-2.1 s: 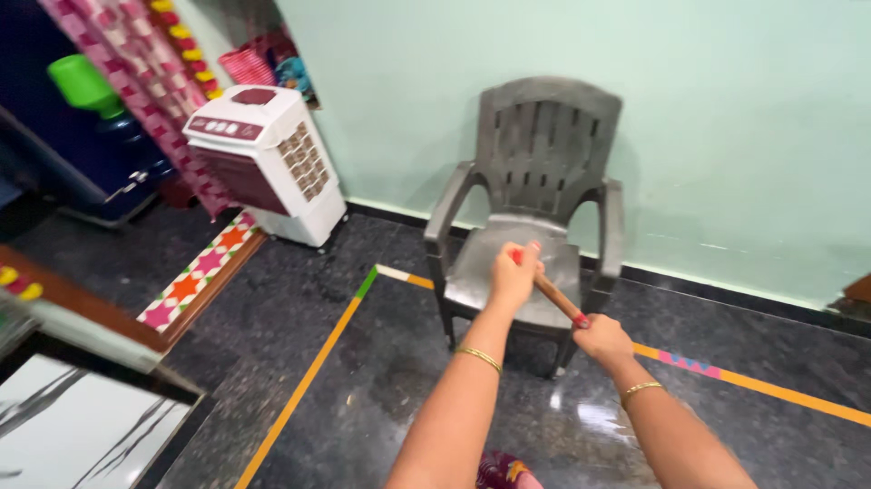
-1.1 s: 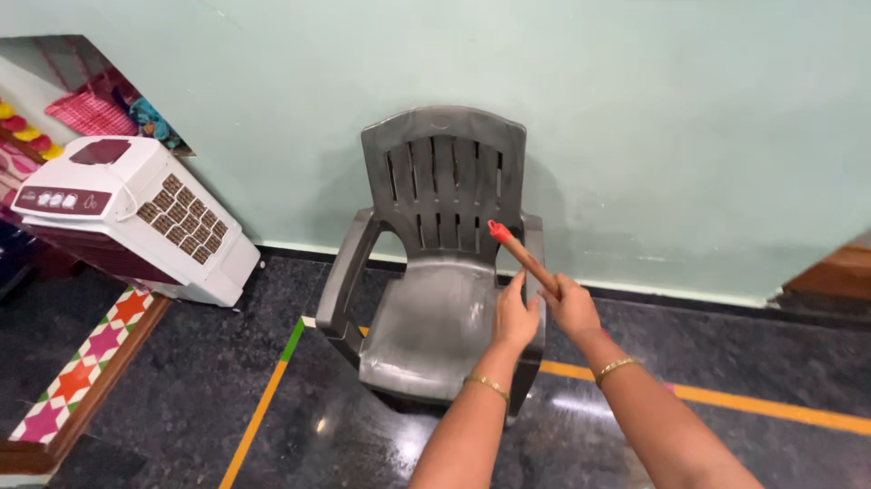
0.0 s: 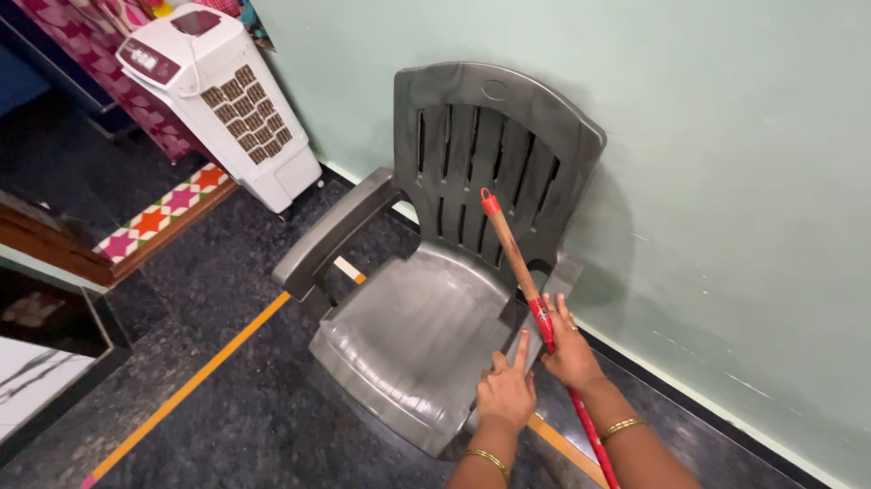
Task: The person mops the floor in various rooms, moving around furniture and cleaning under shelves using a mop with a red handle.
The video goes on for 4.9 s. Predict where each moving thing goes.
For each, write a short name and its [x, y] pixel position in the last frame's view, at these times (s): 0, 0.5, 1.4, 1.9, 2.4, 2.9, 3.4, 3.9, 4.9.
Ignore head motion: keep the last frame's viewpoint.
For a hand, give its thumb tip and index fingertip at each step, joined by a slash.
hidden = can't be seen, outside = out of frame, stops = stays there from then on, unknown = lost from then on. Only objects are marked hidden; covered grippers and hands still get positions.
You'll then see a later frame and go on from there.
string mop with red handle: [561, 364] [512, 358] [400, 271] [385, 248] [394, 244] [392, 243] [423, 298] [505, 430] outside
grey plastic armchair: [444, 266] [413, 257] [333, 197] [317, 180] [302, 162] [307, 174] stops
left hand: [531, 377]/[522, 330] [477, 348]/[462, 309] [370, 253]/[362, 225] [355, 231]/[349, 207] [336, 201]/[328, 181] [332, 161]/[336, 152] [359, 175]/[372, 195] [436, 287]/[437, 310] outside
right hand: [544, 355]/[546, 294] [488, 338]/[481, 280] [380, 252]/[375, 215] [364, 230]/[354, 192] [374, 228]/[378, 207] [381, 233]/[380, 202] [421, 283]/[423, 251] [483, 387]/[504, 399] [324, 456]/[340, 439]

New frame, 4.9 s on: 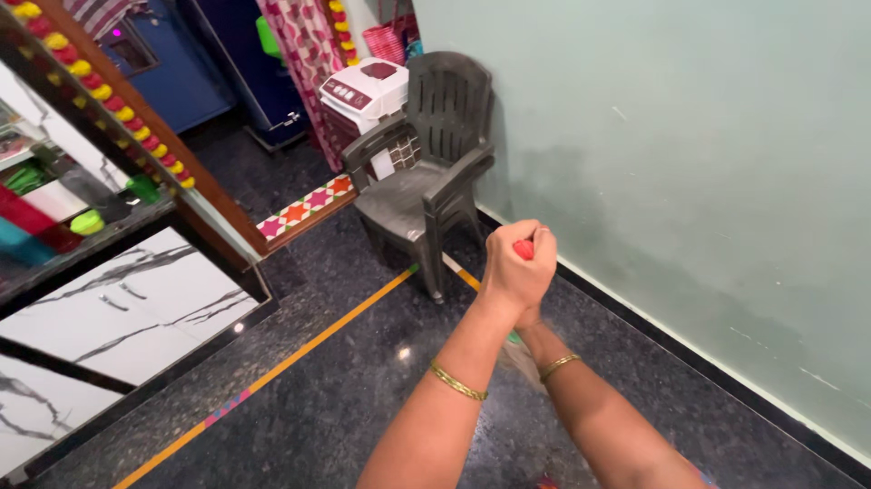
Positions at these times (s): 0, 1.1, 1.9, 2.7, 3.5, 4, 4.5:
string mop with red handle: [523, 296] [474, 287] [533, 271] [643, 348] [451, 343] [405, 385] [565, 413]
left hand: [543, 226]/[537, 247] [468, 216]/[466, 226] [506, 224]/[509, 246] [543, 262]/[560, 280] [425, 282]/[419, 316] [423, 288]/[428, 303] [574, 301]/[561, 324]
right hand: [493, 277]/[498, 275] [460, 277]/[466, 270] [507, 270]/[518, 270] [591, 330]/[604, 323] [436, 316]/[443, 316] [389, 349]/[400, 341] [537, 365]/[550, 383]

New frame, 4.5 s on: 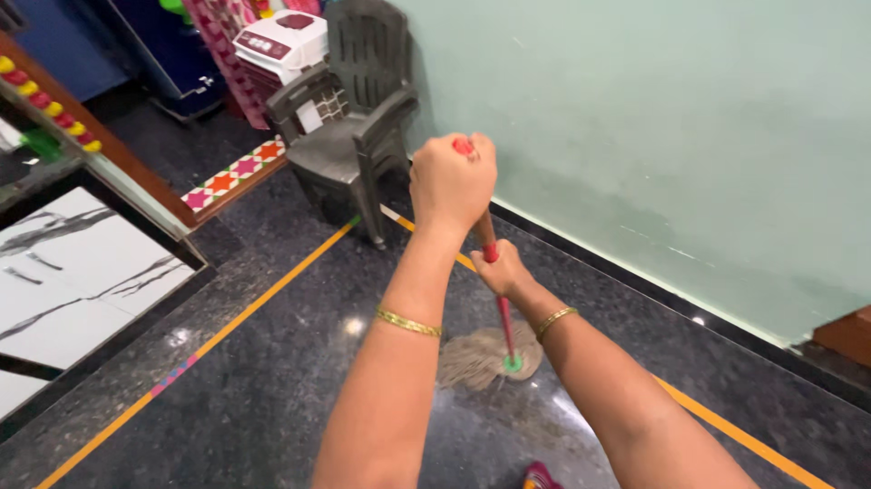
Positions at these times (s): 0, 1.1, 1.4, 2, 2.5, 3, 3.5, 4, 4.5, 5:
string mop with red handle: [495, 272] outside [865, 348] [560, 351] [551, 418] outside outside outside outside [228, 459]
left hand: [479, 136]/[474, 166] outside [861, 255]/[844, 287] [600, 284]/[573, 320] [584, 333]/[558, 369] outside outside outside outside [116, 403]/[136, 425]
right hand: [474, 256]/[487, 271] [819, 313]/[821, 318] [786, 319]/[786, 320] [516, 312]/[525, 286] [515, 360]/[526, 373] [715, 448]/[722, 461] outside [494, 430]/[498, 437] [306, 426]/[286, 443] [248, 401]/[251, 376]

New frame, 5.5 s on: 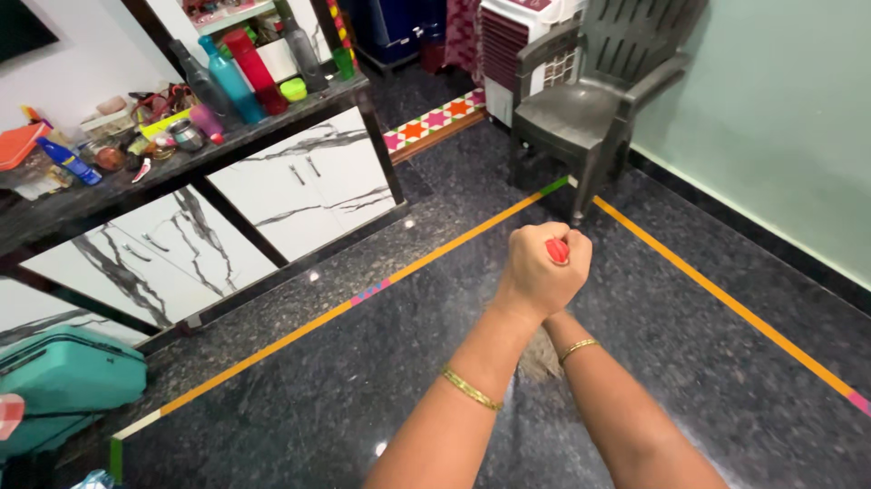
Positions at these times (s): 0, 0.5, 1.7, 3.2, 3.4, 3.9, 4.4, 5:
string mop with red handle: [547, 307] [495, 232] [760, 444] outside outside outside outside outside
left hand: [575, 227]/[562, 255] [469, 135]/[467, 160] [757, 324]/[729, 344] outside outside outside unknown
right hand: [529, 255]/[524, 259] [480, 229]/[486, 237] [727, 390]/[732, 394] outside outside outside outside outside

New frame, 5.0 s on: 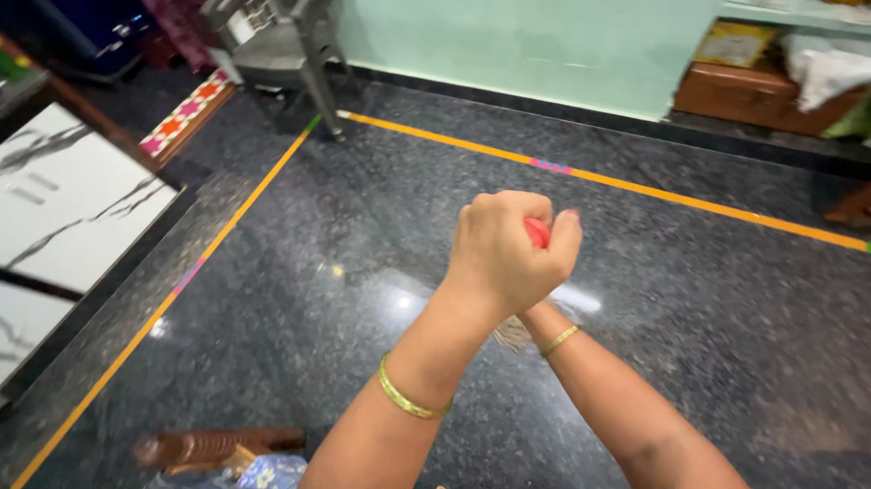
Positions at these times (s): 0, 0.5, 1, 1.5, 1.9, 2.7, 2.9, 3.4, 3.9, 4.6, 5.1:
string mop with red handle: [520, 302] [400, 221] [342, 190] [245, 202] [190, 169] [53, 122] [49, 121] [149, 132] [157, 103] [108, 129] outside
left hand: [571, 216]/[534, 250] [435, 187]/[421, 208] [289, 80]/[291, 108] [192, 86]/[194, 116] [183, 110]/[182, 131] outside outside [55, 68]/[65, 84] [90, 51]/[100, 63] [18, 101]/[26, 122] outside
right hand: [508, 234]/[494, 235] [418, 208]/[411, 208] [357, 199]/[362, 193] [252, 184]/[250, 181] [219, 173]/[219, 173] [92, 158]/[105, 152] [86, 150]/[78, 138] [176, 159]/[173, 142] [205, 104]/[199, 110] [134, 167]/[143, 167] outside

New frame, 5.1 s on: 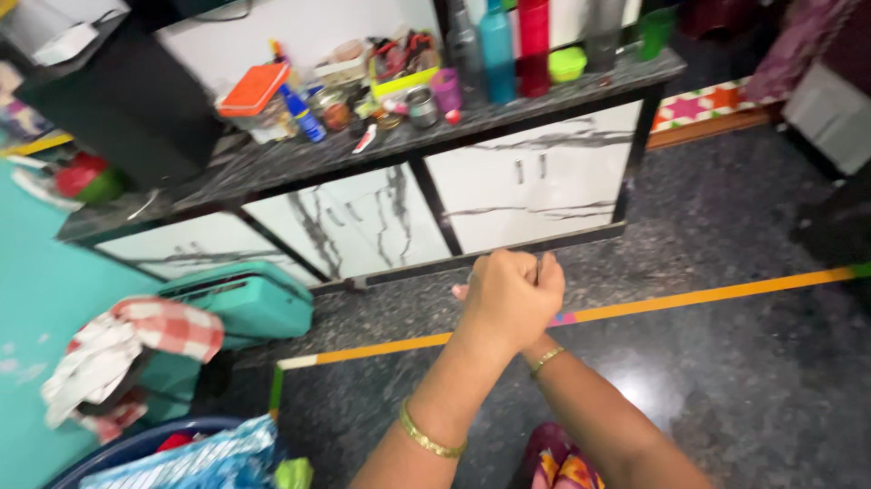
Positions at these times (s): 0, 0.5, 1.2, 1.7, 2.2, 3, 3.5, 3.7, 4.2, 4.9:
string mop with red handle: [509, 302] [422, 332] [687, 330] [800, 374] [718, 383] [320, 399] [293, 419] [309, 430] [277, 412] [359, 375]
left hand: [554, 258]/[530, 292] [420, 249]/[405, 294] [801, 225]/[777, 272] [744, 279]/[750, 308] [621, 275]/[625, 306] [296, 408]/[304, 411] [177, 310]/[201, 337] [173, 292]/[219, 324] [328, 375]/[319, 389] [439, 330]/[436, 321]
right hand: [460, 293]/[478, 287] [396, 331]/[391, 325] [618, 307]/[632, 309] [720, 343]/[725, 340] [655, 347]/[662, 349] [322, 396]/[321, 389] [287, 390]/[316, 398] [304, 393]/[325, 400] [299, 415]/[298, 393] [400, 320]/[407, 329]

